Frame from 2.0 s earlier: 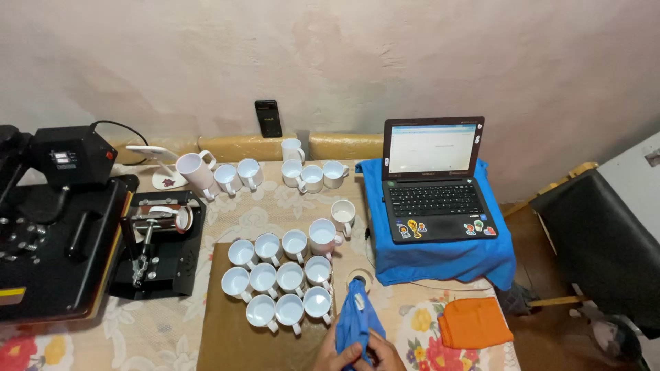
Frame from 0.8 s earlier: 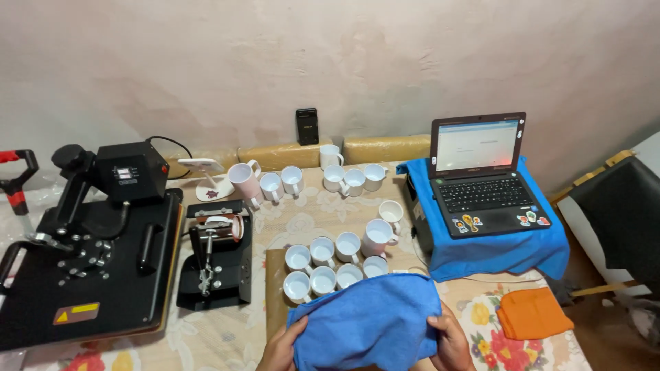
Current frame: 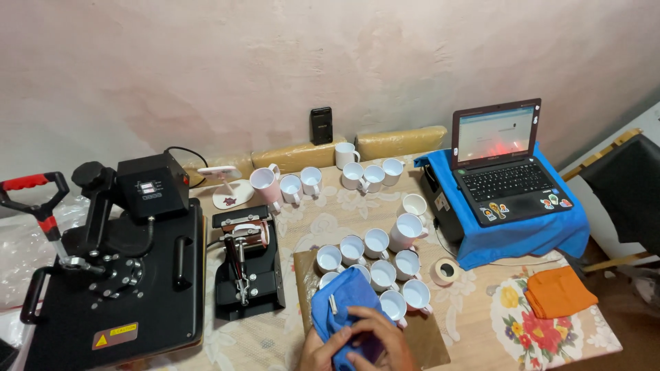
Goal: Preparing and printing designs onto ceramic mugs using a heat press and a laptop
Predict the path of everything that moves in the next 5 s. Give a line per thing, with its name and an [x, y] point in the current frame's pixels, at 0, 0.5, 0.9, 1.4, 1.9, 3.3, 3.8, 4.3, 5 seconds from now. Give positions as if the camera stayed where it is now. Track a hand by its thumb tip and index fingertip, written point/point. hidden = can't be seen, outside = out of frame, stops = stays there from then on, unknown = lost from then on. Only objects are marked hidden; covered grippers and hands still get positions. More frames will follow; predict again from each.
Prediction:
blue cloth: [344, 309] [350, 330] [321, 335] [279, 347] [277, 331] [266, 272] [269, 269] [274, 269] [275, 268]
left hand: [344, 329]/[346, 314] [343, 336]/[334, 306] [294, 326]/[301, 315] [255, 328]/[264, 318] [251, 307]/[262, 299] [240, 226]/[250, 238] stops
right hand: [349, 349]/[351, 326] [360, 325]/[363, 300] [347, 326]/[355, 295] [289, 363]/[301, 322] [285, 342]/[292, 312] [271, 305]/[274, 290] [271, 287]/[263, 268] [279, 285]/[266, 267] [279, 287]/[267, 268]

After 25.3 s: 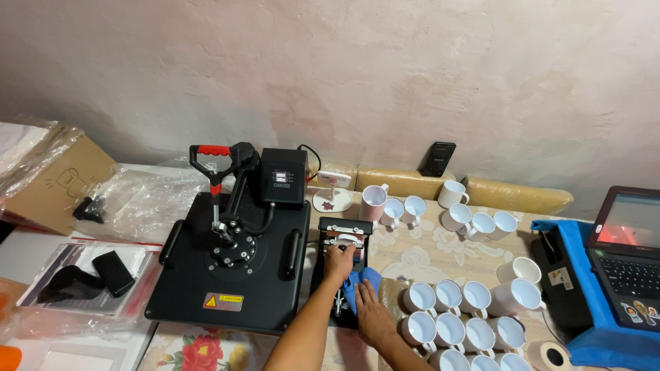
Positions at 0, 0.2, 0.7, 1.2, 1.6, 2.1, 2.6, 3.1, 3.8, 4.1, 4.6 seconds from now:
left hand: [353, 244]/[352, 256] [354, 244]/[351, 257] [354, 244]/[353, 254] [354, 246]/[352, 256] [360, 246]/[348, 258] [353, 230]/[342, 259] [346, 243]/[349, 255] [344, 242]/[347, 255] [349, 244]/[350, 258] stops

